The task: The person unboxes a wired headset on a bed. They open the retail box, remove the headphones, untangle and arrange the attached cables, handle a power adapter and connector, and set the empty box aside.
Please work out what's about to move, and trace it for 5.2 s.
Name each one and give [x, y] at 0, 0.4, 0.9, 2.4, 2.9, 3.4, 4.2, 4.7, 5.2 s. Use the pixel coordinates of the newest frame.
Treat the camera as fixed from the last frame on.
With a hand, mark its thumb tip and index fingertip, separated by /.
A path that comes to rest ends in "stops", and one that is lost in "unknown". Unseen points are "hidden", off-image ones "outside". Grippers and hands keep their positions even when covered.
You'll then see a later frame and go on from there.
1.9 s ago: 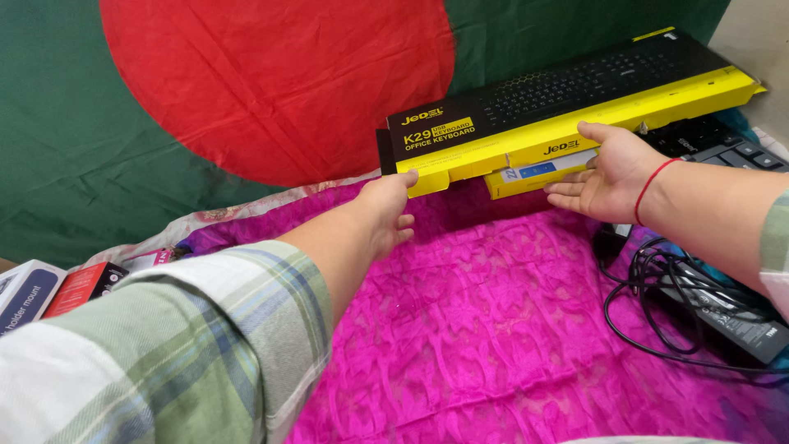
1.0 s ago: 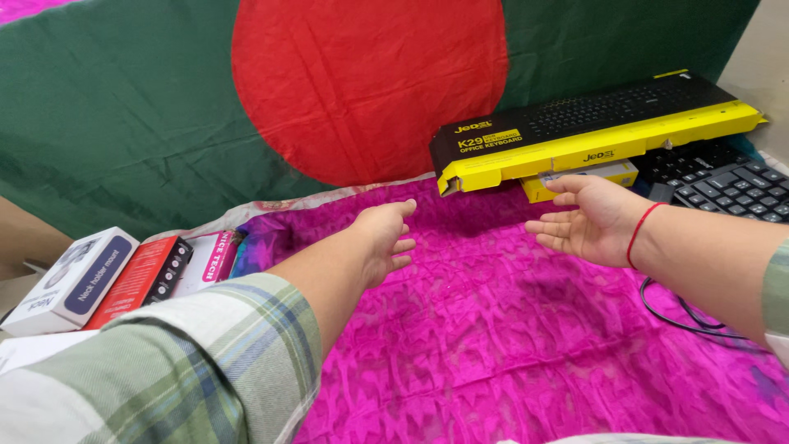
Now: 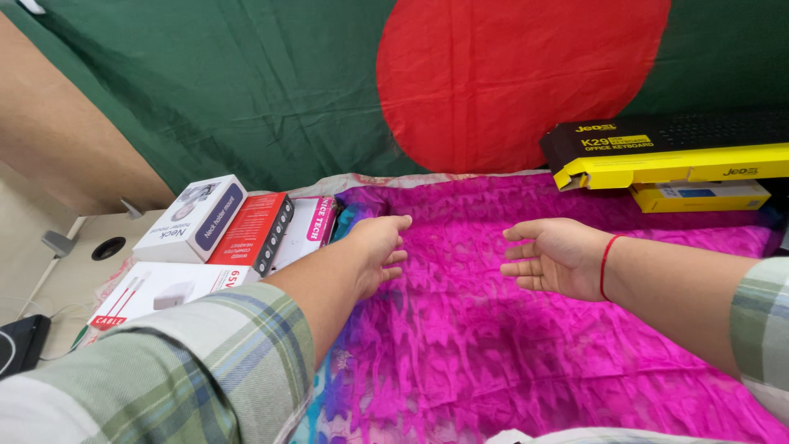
white 65W charger box: [173, 294] [173, 294] [202, 321] [577, 269] [625, 251] [623, 257] [627, 257] [621, 262] [618, 265]
left hand: [408, 219]/[398, 226] [355, 236]/[348, 224] [224, 352]/[286, 264] [565, 267]/[603, 224] [563, 229]/[605, 214] [571, 229]/[587, 215] [583, 233]/[588, 221] [591, 221]/[593, 218] [588, 227]/[593, 228]
right hand: [512, 234]/[503, 240] [463, 254]/[463, 259] [442, 264]/[439, 263] [583, 268]/[538, 203] [603, 244]/[608, 199] [596, 236]/[587, 212] [608, 247]/[594, 204] [626, 255]/[606, 198] [615, 264]/[606, 206]

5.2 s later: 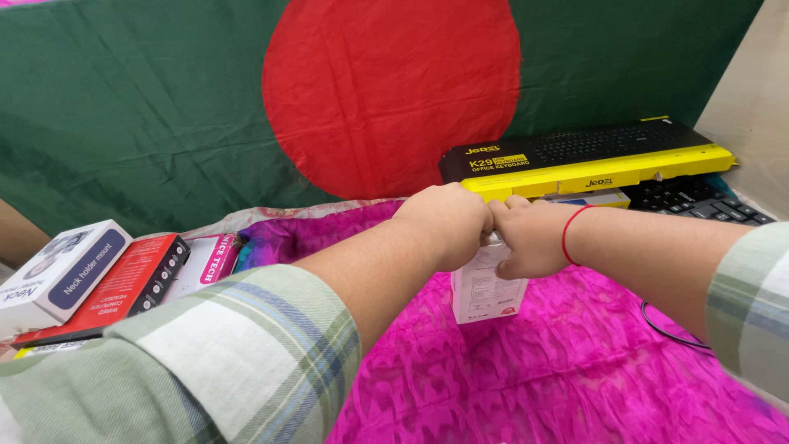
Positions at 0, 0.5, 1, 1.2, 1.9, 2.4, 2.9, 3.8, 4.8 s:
white 65W charger box: [488, 279] [471, 259] [489, 177] [495, 179] [478, 275] [474, 283] [474, 284] [476, 281] [477, 279]
left hand: [470, 244]/[478, 244] [418, 220]/[402, 217] [428, 142]/[441, 127] [440, 145]/[448, 129] [452, 228]/[458, 202] [458, 253]/[452, 239] [457, 262]/[452, 230] [445, 242]/[450, 236] [471, 264]/[443, 230]
right hand: [501, 277]/[491, 222] [484, 243]/[503, 230] [529, 188]/[493, 219] [522, 203]/[497, 225] [474, 268]/[467, 227] [466, 276]/[459, 228] [467, 282]/[452, 226] [483, 243]/[466, 224] [481, 242]/[493, 232]

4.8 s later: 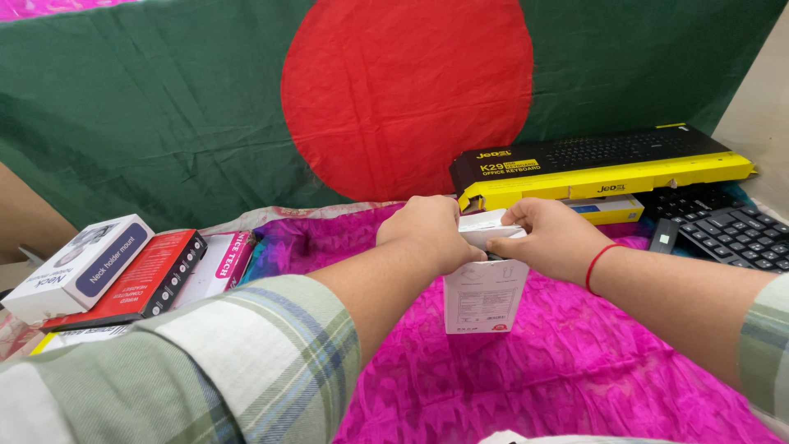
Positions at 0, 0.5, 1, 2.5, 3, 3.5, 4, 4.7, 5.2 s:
left hand: [479, 265]/[452, 231] [460, 239]/[457, 237] [442, 236]/[452, 232] [438, 239]/[451, 234] [443, 242]/[449, 235] [446, 241]/[450, 233] [447, 242]/[466, 230] [440, 230]/[441, 225] [433, 236]/[432, 232]
right hand: [490, 244]/[502, 234] [498, 245]/[506, 237] [511, 215]/[501, 227] [535, 242]/[510, 241] [510, 234]/[510, 238] [511, 232]/[516, 225] [506, 231]/[511, 234] [489, 263]/[505, 247] [485, 270]/[490, 243]

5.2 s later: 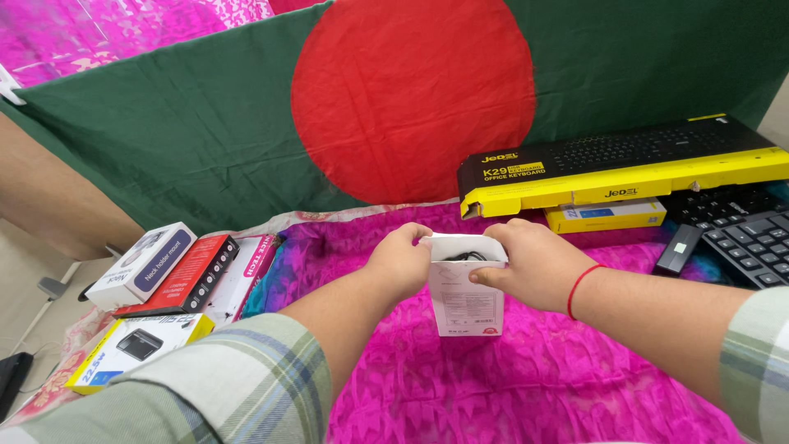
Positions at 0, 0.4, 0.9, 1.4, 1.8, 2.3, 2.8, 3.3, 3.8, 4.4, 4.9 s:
white 65W charger box: [469, 287] [467, 286] [490, 189] [479, 202] [477, 233] [471, 277] [468, 276] [467, 275] [470, 275] [471, 282] [472, 281]
left hand: [428, 244]/[431, 238] [432, 238]/[438, 242] [433, 220]/[419, 208] [413, 211]/[409, 182] [421, 245]/[423, 231] [426, 227]/[439, 239] [433, 247]/[433, 239] [434, 247]/[432, 237] [440, 249]/[439, 238] [442, 246]/[448, 236] [443, 247]/[449, 233]
right hand: [469, 279]/[480, 251] [471, 288]/[476, 243] [541, 177]/[525, 189] [533, 197]/[517, 210] [505, 208]/[507, 207] [478, 276]/[530, 213] [526, 242]/[521, 213] [519, 252]/[506, 211] [488, 237]/[492, 213] [505, 217]/[486, 205] unknown

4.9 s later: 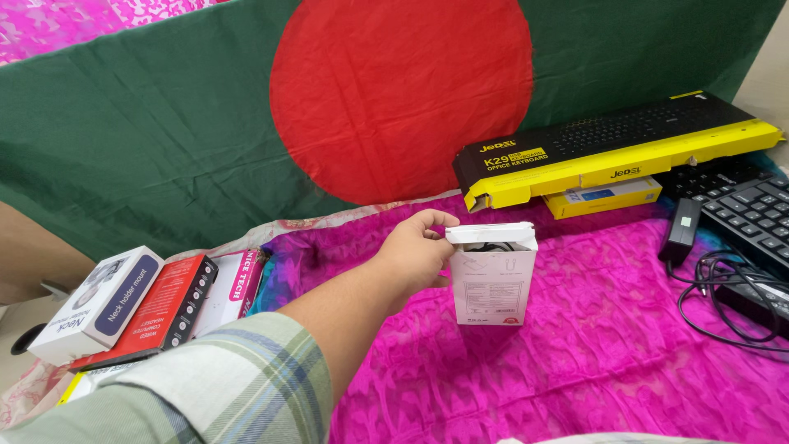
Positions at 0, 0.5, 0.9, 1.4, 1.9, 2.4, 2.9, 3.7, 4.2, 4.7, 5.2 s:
white 65W charger box: [492, 277] [492, 276] [491, 279] [492, 280] [492, 279] [494, 290] [498, 237] [529, 220] [553, 200] [609, 144] [606, 121]
left hand: [458, 244]/[460, 229] [454, 243]/[460, 227] [453, 253]/[461, 228] [462, 250]/[459, 231] [461, 252]/[460, 239] [457, 257]/[463, 285] [471, 217]/[490, 243] [404, 181]/[455, 198] [463, 190]/[483, 184] [480, 233]/[499, 255] [457, 251]/[466, 268]

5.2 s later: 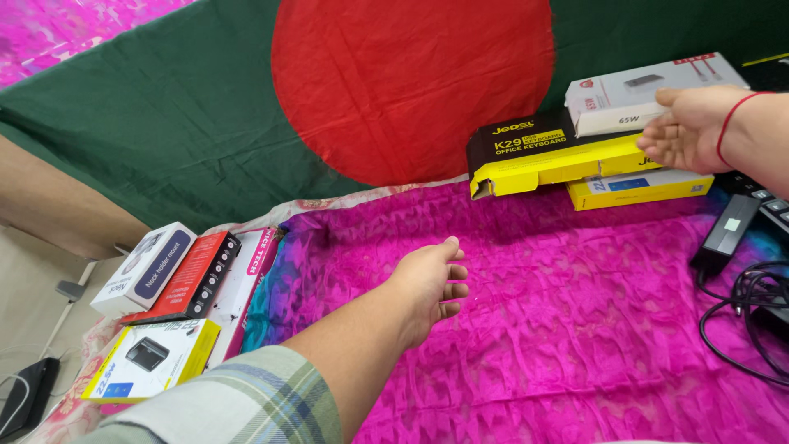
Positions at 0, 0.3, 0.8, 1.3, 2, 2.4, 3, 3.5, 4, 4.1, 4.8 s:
white and navy neck holder mount box: [144, 268] [144, 268] [144, 268] [154, 260] [177, 244] [317, 226] [431, 284] [459, 284] [456, 288] stops
left hand: [454, 242]/[464, 259] [467, 237]/[473, 252] [343, 249]/[343, 253] [154, 301]/[144, 272] [187, 253]/[141, 284] [311, 222]/[288, 237] [449, 236]/[409, 247] [443, 268]/[440, 233] [447, 263]/[436, 246] [447, 273]/[433, 253] [441, 262]/[431, 264]
right hand: [651, 88]/[634, 129] [604, 150]/[609, 163] [462, 289]/[466, 294] [409, 282]/[413, 288] [441, 282]/[448, 292] [445, 277]/[452, 279] [439, 293]/[447, 241] [477, 262]/[469, 225] [467, 260]/[468, 239] [468, 265]/[466, 239] [456, 255]/[459, 247]

